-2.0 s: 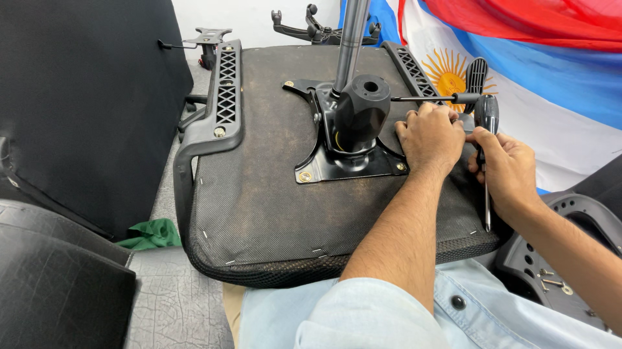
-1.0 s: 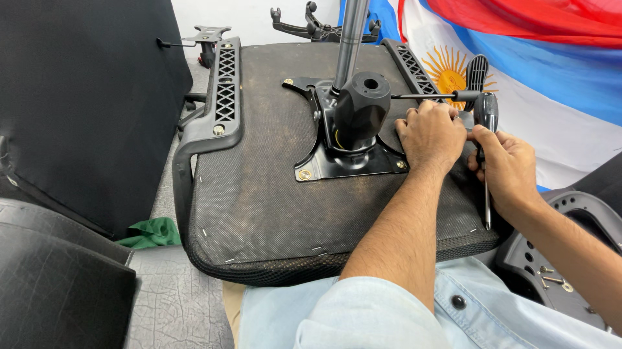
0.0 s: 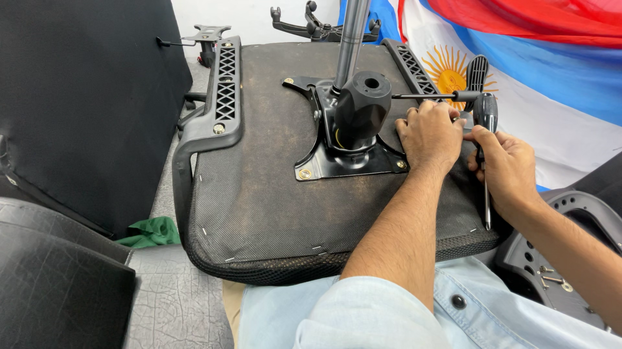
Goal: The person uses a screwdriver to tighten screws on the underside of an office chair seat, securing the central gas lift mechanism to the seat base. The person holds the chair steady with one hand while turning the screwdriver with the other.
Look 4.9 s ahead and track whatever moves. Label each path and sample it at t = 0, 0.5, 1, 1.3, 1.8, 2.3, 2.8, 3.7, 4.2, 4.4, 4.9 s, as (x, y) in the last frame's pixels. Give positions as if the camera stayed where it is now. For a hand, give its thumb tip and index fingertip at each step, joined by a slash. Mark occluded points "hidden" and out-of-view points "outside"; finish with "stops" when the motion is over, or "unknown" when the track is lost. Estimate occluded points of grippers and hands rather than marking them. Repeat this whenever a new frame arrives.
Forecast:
black-handled screwdriver: (486, 152) (486, 152) (488, 153) (489, 152) (487, 154) (484, 155) (482, 156) (484, 131) (469, 34) (460, 29) (460, 31)
left hand: (463, 121)/(453, 118) (454, 106)/(447, 103) (450, 101)/(446, 108) (455, 110)/(451, 113) (418, 141)/(421, 140) (411, 144)/(418, 141) (414, 140)/(423, 134) (406, 149)/(402, 152) (351, 59)/(322, 58) (359, 81)/(327, 71) (353, 100)/(317, 88)
right hand: (479, 129)/(464, 141) (479, 129)/(466, 143) (482, 130)/(467, 142) (481, 129)/(475, 143) (477, 131)/(471, 144) (472, 133)/(467, 145) (469, 133)/(464, 146) (482, 109)/(470, 121) (486, 1)/(485, 9) (460, 11)/(466, 13) (462, 18)/(464, 15)

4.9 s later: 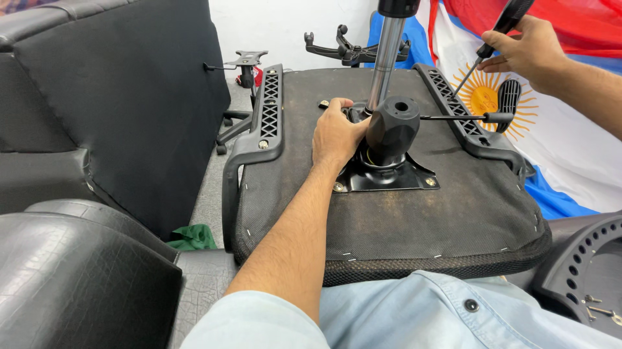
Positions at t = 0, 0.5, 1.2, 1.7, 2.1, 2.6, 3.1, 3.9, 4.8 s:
right hand: (490, 36)/(492, 32) (483, 44)/(492, 43) (470, 53)/(484, 51) (476, 53)/(485, 53) (478, 56)/(479, 46) (485, 50)/(490, 50) (470, 55)/(476, 51) (477, 50)/(485, 43) (477, 44)/(485, 35)

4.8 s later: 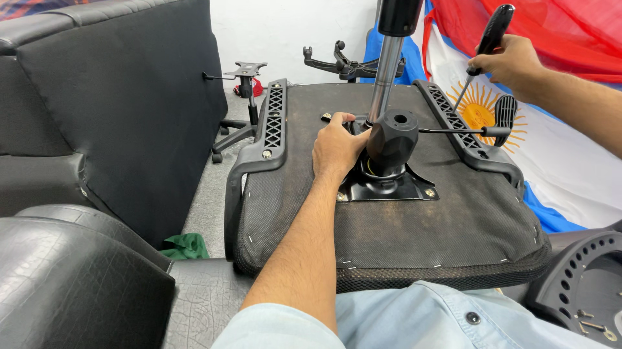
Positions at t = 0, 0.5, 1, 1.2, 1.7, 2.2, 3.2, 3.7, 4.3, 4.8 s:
black-handled screwdriver: (481, 60) (480, 61) (478, 60) (479, 60) (485, 62) (486, 63) (485, 64) (487, 62) (494, 50) (454, 51)
left hand: (382, 128)/(350, 121) (382, 128)/(350, 122) (382, 127)/(351, 122) (382, 128)/(350, 122) (382, 128)/(351, 121) (381, 128)/(351, 122) (382, 126)/(350, 122) (382, 128)/(350, 122) (381, 127)/(349, 122) (337, 146)/(340, 130)
right hand: (473, 64)/(480, 56) (473, 66)/(481, 59) (471, 60)/(477, 59) (473, 63)/(480, 60) (471, 65)/(477, 62) (474, 68)/(478, 66) (473, 69)/(478, 61) (480, 66)/(478, 62) (484, 44)/(484, 47) (466, 27)/(467, 31)

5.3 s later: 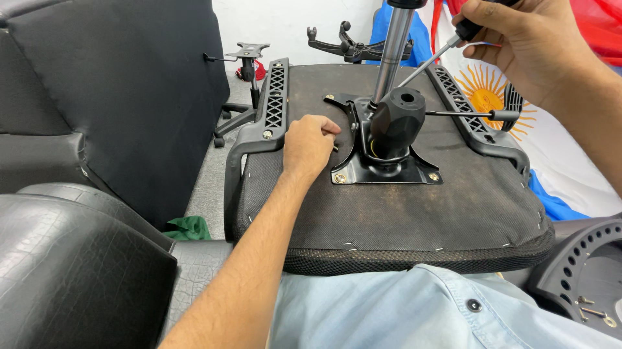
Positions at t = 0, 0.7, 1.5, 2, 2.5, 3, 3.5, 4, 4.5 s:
black-handled screwdriver: (465, 33) (437, 41) (274, 63) (253, 73) (255, 77) (256, 76) (265, 74) (267, 71) (272, 75)
left hand: (333, 133)/(338, 129) (339, 150)/(344, 135) (283, 86)/(281, 88) (263, 93)/(264, 90) (267, 98)/(267, 95) (271, 87)/(267, 70) (280, 70)/(275, 62) (280, 66)/(283, 64) (293, 79)/(273, 71)
right hand: (474, 9)/(475, 9) (438, 18)/(436, 17) (356, 85)/(353, 94) (360, 95)/(355, 106) stops

